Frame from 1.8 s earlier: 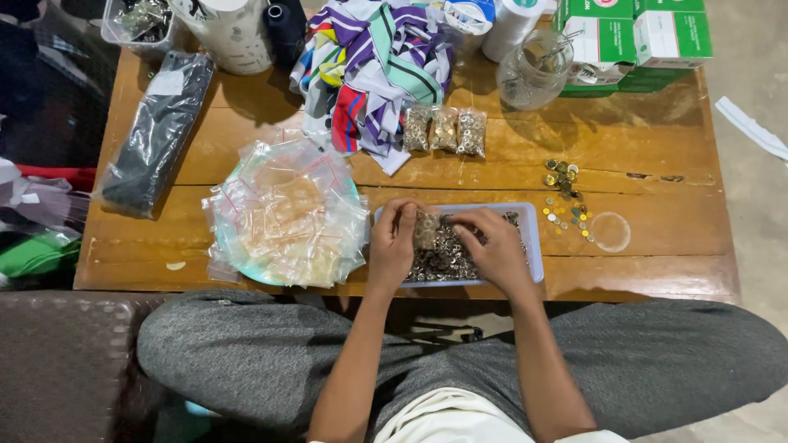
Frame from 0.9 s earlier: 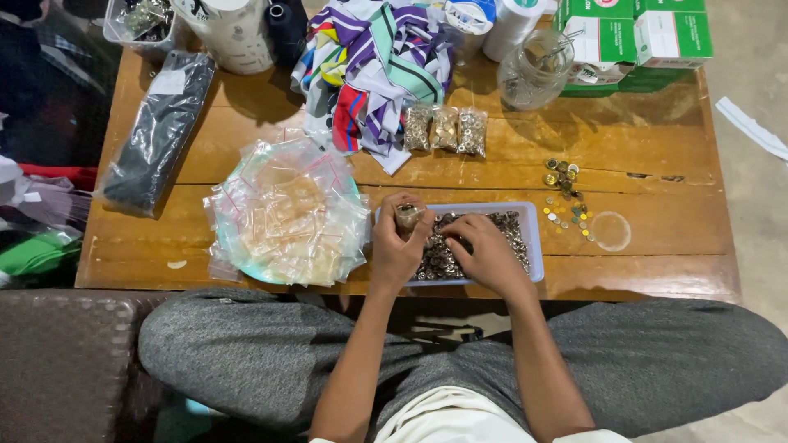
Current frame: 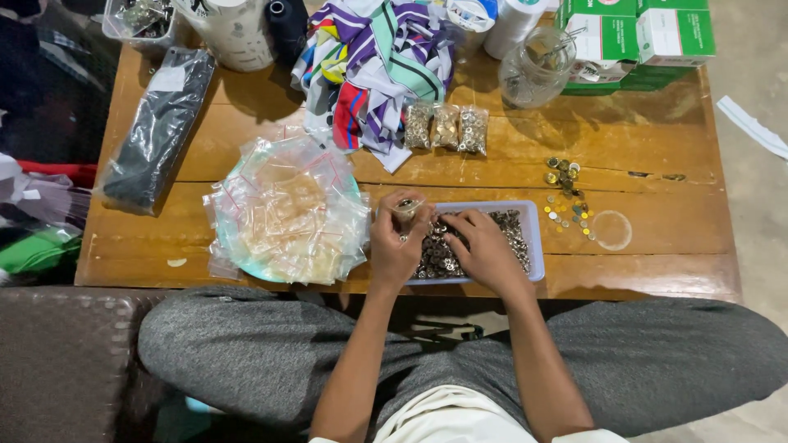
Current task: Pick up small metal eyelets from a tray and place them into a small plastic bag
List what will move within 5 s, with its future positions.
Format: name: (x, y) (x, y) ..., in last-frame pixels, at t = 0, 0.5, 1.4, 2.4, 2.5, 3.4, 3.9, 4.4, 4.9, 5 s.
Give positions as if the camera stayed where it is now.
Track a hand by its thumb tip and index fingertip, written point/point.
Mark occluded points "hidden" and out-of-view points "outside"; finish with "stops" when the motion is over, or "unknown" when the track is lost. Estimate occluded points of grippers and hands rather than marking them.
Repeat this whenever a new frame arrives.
small plastic bag full of eyelets: (406, 213) (413, 214) (411, 219) (434, 230) (433, 230) (430, 218) (439, 231) (444, 230) stops
left hand: (428, 210)/(415, 197) (441, 214)/(416, 200) (439, 215)/(420, 200) (458, 231)/(447, 223) (456, 230)/(447, 224) (452, 223)/(441, 195) (457, 235)/(459, 215) (453, 240)/(463, 223) (444, 242)/(458, 213) (450, 244)/(457, 220)
right hand: (445, 239)/(441, 219) (449, 233)/(450, 226) (445, 234)/(440, 218) (453, 225)/(450, 219) (465, 221)/(459, 213) (463, 237)/(457, 229) (463, 222)/(452, 213) (462, 225)/(462, 216) stops

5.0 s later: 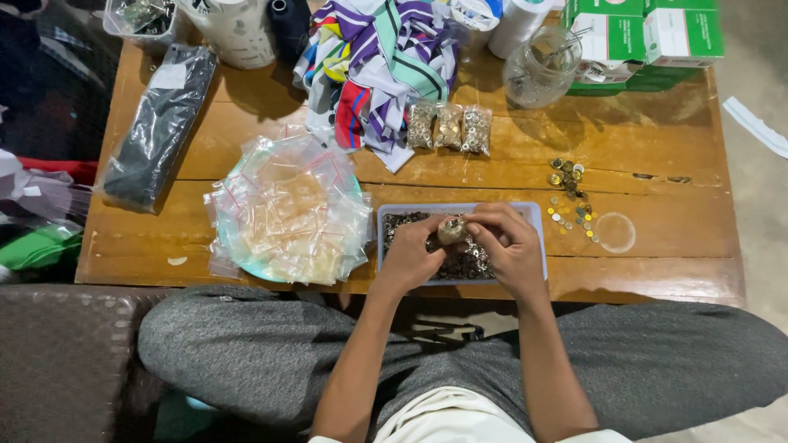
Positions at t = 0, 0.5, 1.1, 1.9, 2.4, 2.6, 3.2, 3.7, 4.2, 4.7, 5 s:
small plastic bag full of eyelets: (452, 230) (459, 227) (459, 229) (450, 230) (497, 170) (499, 135) (502, 132) stops
small clear zip bag: hidden hidden hidden hidden hidden hidden hidden hidden hidden (344, 216) (366, 217)
left hand: (452, 245)/(459, 221) (453, 241)/(462, 217) (456, 245)/(462, 221) (464, 232)/(467, 220) (449, 222)/(438, 189) (450, 222)/(448, 203) (453, 223)/(456, 208) (462, 231)/(460, 232) (405, 216)/(407, 207) (351, 216)/(340, 202) (355, 201)/(350, 193)
right hand: (468, 225)/(467, 217) (481, 220)/(479, 213) (478, 221)/(478, 213) (462, 225)/(463, 217) (516, 157)/(517, 156) (518, 112)/(514, 110) (507, 109)/(510, 109) (524, 119)/(521, 111) (469, 228)/(467, 213) (486, 253)/(482, 237) (472, 251)/(465, 239)

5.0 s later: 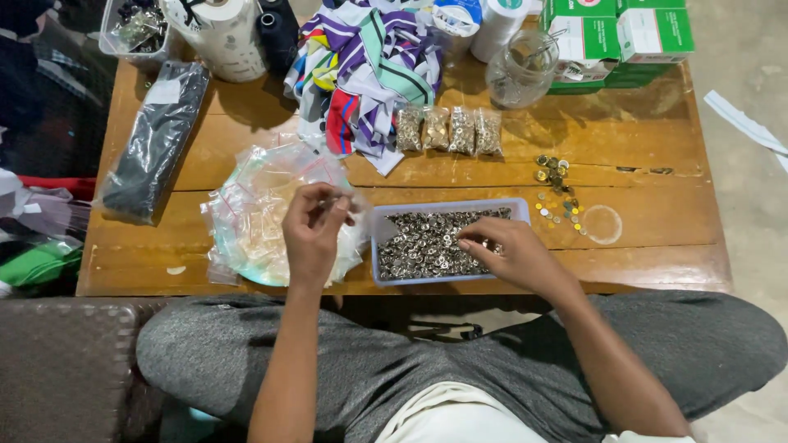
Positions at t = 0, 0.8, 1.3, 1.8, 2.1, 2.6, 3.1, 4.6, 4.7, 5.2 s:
small clear zip bag: (357, 217) (431, 233) (443, 233) (460, 234) (453, 233) (448, 234) (433, 238) (449, 256) stops
left hand: (345, 202)/(340, 194) (416, 232)/(402, 236) (450, 252)/(437, 212) (452, 254)/(443, 248) (445, 246)/(447, 242) (435, 252)/(433, 254) (437, 257)/(434, 255) (461, 270)/(454, 236) stops
right hand: (461, 246)/(454, 235) (451, 240)/(446, 232) (459, 238)/(460, 231) (443, 254)/(446, 254) (445, 254)/(442, 250) (448, 253)/(444, 254) (449, 253)/(446, 246) (445, 265)/(452, 249) (444, 261)/(451, 246) (455, 255)/(457, 251)

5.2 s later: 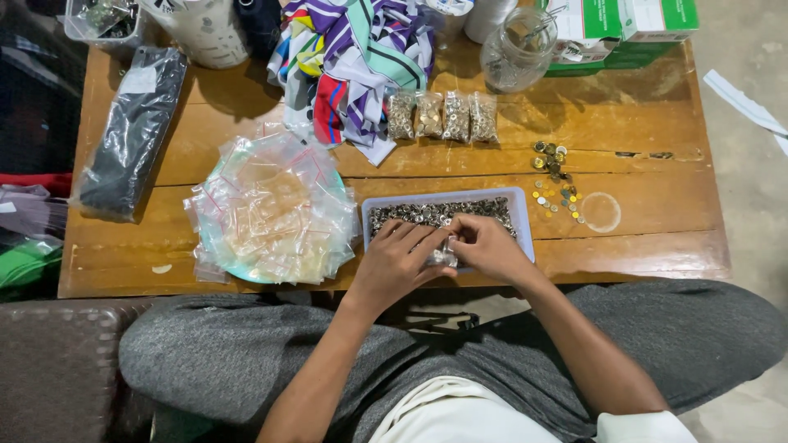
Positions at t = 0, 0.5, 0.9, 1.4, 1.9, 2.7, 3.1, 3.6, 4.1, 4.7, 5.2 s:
small clear zip bag: (442, 252) (430, 237) (407, 219) (410, 220) (430, 230) (407, 218) (419, 222) (431, 233) (398, 215) (407, 220) (428, 230)
left hand: (458, 268)/(450, 230) (443, 252)/(436, 215) (423, 231)/(409, 194) (431, 236)/(410, 189) (445, 249)/(432, 210) (419, 220)/(417, 197) (440, 237)/(423, 196) (446, 248)/(435, 210) (414, 214)/(406, 193) (427, 225)/(416, 201) (445, 246)/(434, 210)
right hand: (450, 249)/(452, 245) (446, 234)/(450, 238) (447, 241)/(439, 228) (458, 229)/(452, 220) (455, 229)/(452, 218) (444, 235)/(438, 224) (467, 216)/(458, 209) (452, 235)/(454, 226) (427, 253)/(423, 239) (455, 237)/(447, 227) (465, 229)/(457, 220)

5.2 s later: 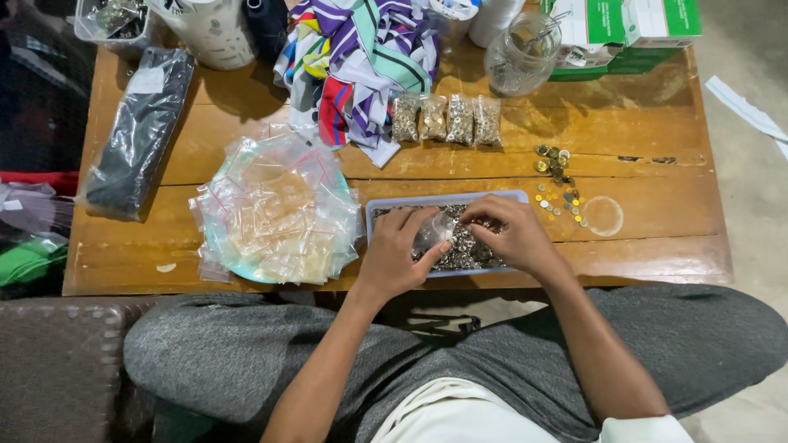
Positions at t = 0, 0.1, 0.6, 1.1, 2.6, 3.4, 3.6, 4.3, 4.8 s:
small clear zip bag: (432, 231) (432, 232) (438, 233) (418, 224) stops
left hand: (449, 248)/(438, 212) (449, 248)/(438, 210) (450, 251)/(440, 213) (434, 233)/(425, 204) (444, 238)/(433, 207) (441, 237)/(434, 210) (433, 232)/(427, 204) (440, 232)/(429, 203) (442, 237)/(428, 208)
right hand: (469, 231)/(461, 221) (468, 231)/(464, 216) (469, 235)/(465, 225) (472, 228)/(459, 219) (472, 239)/(480, 244) (463, 228)/(458, 219) (451, 252)/(447, 239) (445, 255)/(443, 248) (458, 226)/(464, 217)

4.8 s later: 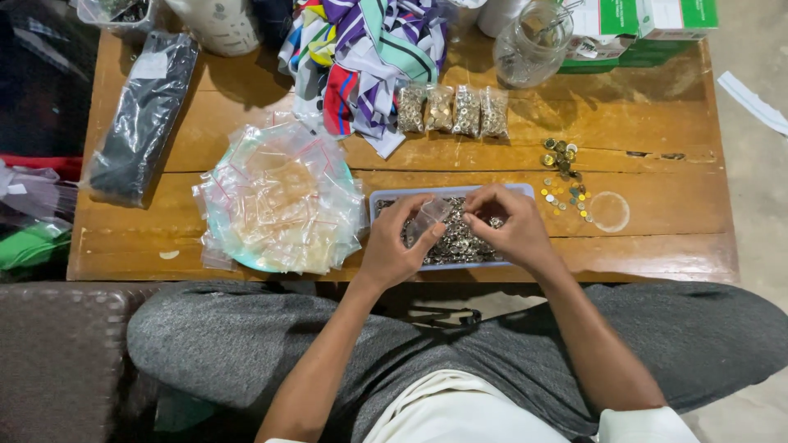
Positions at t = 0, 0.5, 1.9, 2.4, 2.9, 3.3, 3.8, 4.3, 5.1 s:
small clear zip bag: (427, 218) (430, 222) (443, 224) (427, 214) (427, 216) (427, 215) (428, 216) (427, 217) (442, 227)
left hand: (447, 230)/(433, 200) (447, 228)/(441, 206) (460, 240)/(450, 201) (441, 222)/(436, 197) (442, 223)/(438, 197) (443, 223)/(438, 197) (443, 222)/(437, 199) (444, 223)/(439, 198) (455, 234)/(447, 206)
right hand: (463, 219)/(469, 210) (473, 205)/(465, 202) (480, 222)/(468, 213) (512, 213)/(500, 203) (494, 222)/(481, 213) (489, 228)/(484, 215) (485, 213)/(481, 203) (473, 223)/(477, 217) (472, 212)/(467, 209)

